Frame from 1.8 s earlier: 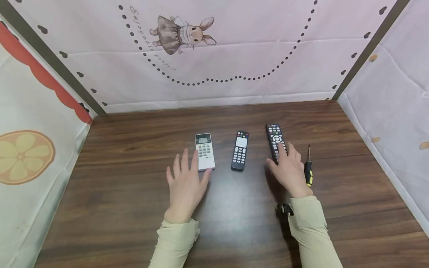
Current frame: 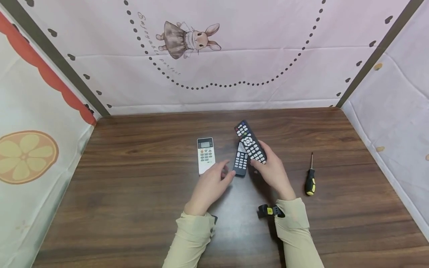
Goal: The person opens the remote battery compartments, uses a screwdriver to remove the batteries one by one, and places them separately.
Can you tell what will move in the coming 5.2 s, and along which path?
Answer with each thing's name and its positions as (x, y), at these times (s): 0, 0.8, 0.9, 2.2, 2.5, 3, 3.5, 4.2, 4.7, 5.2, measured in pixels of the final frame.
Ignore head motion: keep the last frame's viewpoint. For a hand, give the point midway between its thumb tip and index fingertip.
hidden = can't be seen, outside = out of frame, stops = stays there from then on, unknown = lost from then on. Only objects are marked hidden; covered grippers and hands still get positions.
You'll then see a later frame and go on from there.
large black remote: (251, 144) (212, 149) (210, 149) (221, 161) stops
larger black battery cover: hidden hidden hidden hidden hidden hidden (227, 177) (274, 174) (287, 176) (289, 180)
left hand: (223, 165) (209, 151) (210, 152) (215, 156) (215, 155) (212, 153) stops
right hand: (246, 150) (212, 159) (211, 160) (216, 166) (217, 167) (217, 167) (222, 164) (266, 165) (279, 166) (281, 170)

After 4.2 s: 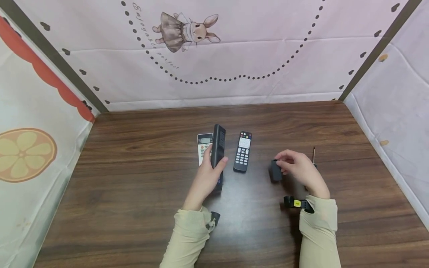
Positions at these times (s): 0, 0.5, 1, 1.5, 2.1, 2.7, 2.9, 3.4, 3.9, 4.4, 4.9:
black and yellow screwdriver: (314, 161) (314, 161) (314, 161) (314, 161) (313, 171) (310, 160) (302, 157) (281, 152) (256, 163) (247, 165) (244, 164)
larger black battery cover: (276, 170) (290, 173) (292, 177) (289, 171) stops
left hand: (211, 149) (212, 149) (211, 150) (211, 150) (209, 151) (205, 147) (204, 146) (203, 146) (203, 147) stops
right hand: (267, 160) (280, 161) (282, 166) (288, 160) (300, 165) (301, 158) (295, 154) (275, 153) (250, 163) (240, 167) (236, 167)

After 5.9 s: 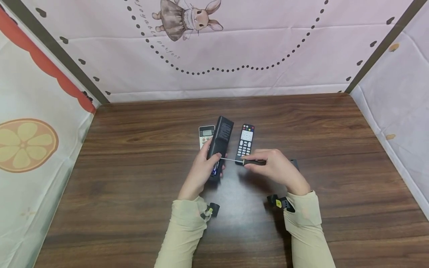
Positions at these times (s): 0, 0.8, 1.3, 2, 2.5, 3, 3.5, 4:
large black remote: (219, 147) (219, 146) (219, 146) (218, 146) (214, 145) (212, 143) (211, 141) (209, 140)
black and yellow screwdriver: (245, 162) (247, 161) (247, 160) (245, 158) (247, 152) (246, 165) (239, 168) (240, 168)
blue and silver battery: (217, 167) (217, 167) (217, 166) (217, 164) (213, 159) (214, 160) (214, 155) (213, 155)
blue and silver battery: (214, 168) (214, 168) (215, 167) (214, 164) (209, 159) (212, 161) (211, 155) (211, 155)
right hand: (234, 162) (236, 162) (238, 162) (236, 160) (238, 154) (236, 166) (229, 168) (231, 168)

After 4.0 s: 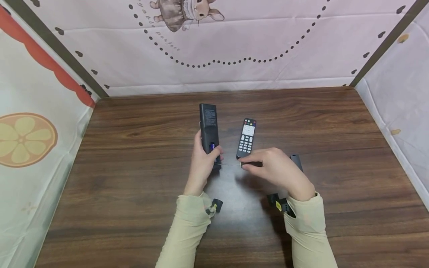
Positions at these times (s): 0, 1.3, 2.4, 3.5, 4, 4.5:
large black remote: (210, 136) (200, 136) (197, 138) (246, 145) (273, 142) (284, 139)
black and yellow screwdriver: (241, 164) (235, 162) (237, 161) (282, 136) (295, 133) (302, 133)
blue and silver battery: (214, 150) (206, 151) (204, 150) (252, 162) (274, 158) (282, 158)
blue and silver battery: (211, 150) (204, 151) (201, 150) (251, 162) hidden hidden
left hand: (205, 137) (195, 135) (192, 136) (235, 143) (262, 145) (273, 144)
right hand: (232, 164) (224, 163) (226, 162) (268, 134) (281, 131) (290, 130)

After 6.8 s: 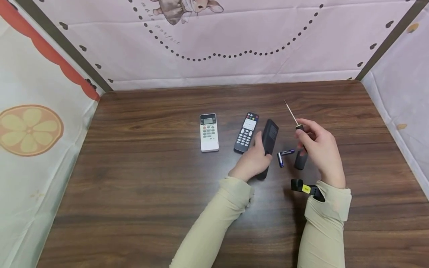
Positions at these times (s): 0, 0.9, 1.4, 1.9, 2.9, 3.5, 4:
large black remote: (267, 148) (282, 160) stops
black and yellow screwdriver: (299, 127) (300, 140) (286, 144) (275, 150) (265, 152) (265, 164) (265, 164)
left hand: (255, 142) (266, 154) (272, 162) (257, 163) (242, 152) (236, 139) (234, 137)
right hand: (286, 125) (287, 129) (274, 136) (263, 142) (255, 144) (243, 138) (241, 136)

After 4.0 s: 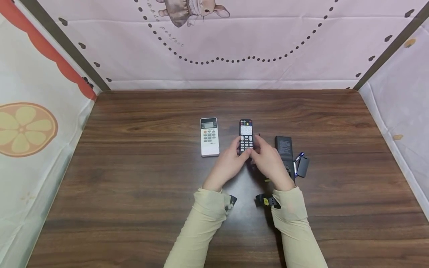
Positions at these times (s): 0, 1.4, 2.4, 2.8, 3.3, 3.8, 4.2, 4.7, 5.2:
small black remote: (246, 139) (230, 131) (233, 130) (235, 132) (239, 135) (233, 134) stops
smaller black battery cover: hidden hidden hidden hidden hidden (241, 146) (242, 147) (244, 149) (251, 158)
left hand: (236, 142) (224, 130) (230, 134) (231, 135) (235, 139) (230, 133) stops
right hand: (243, 141) (222, 144) (229, 143) (232, 144) (235, 144) (235, 145) (233, 144) (239, 143) (242, 149)

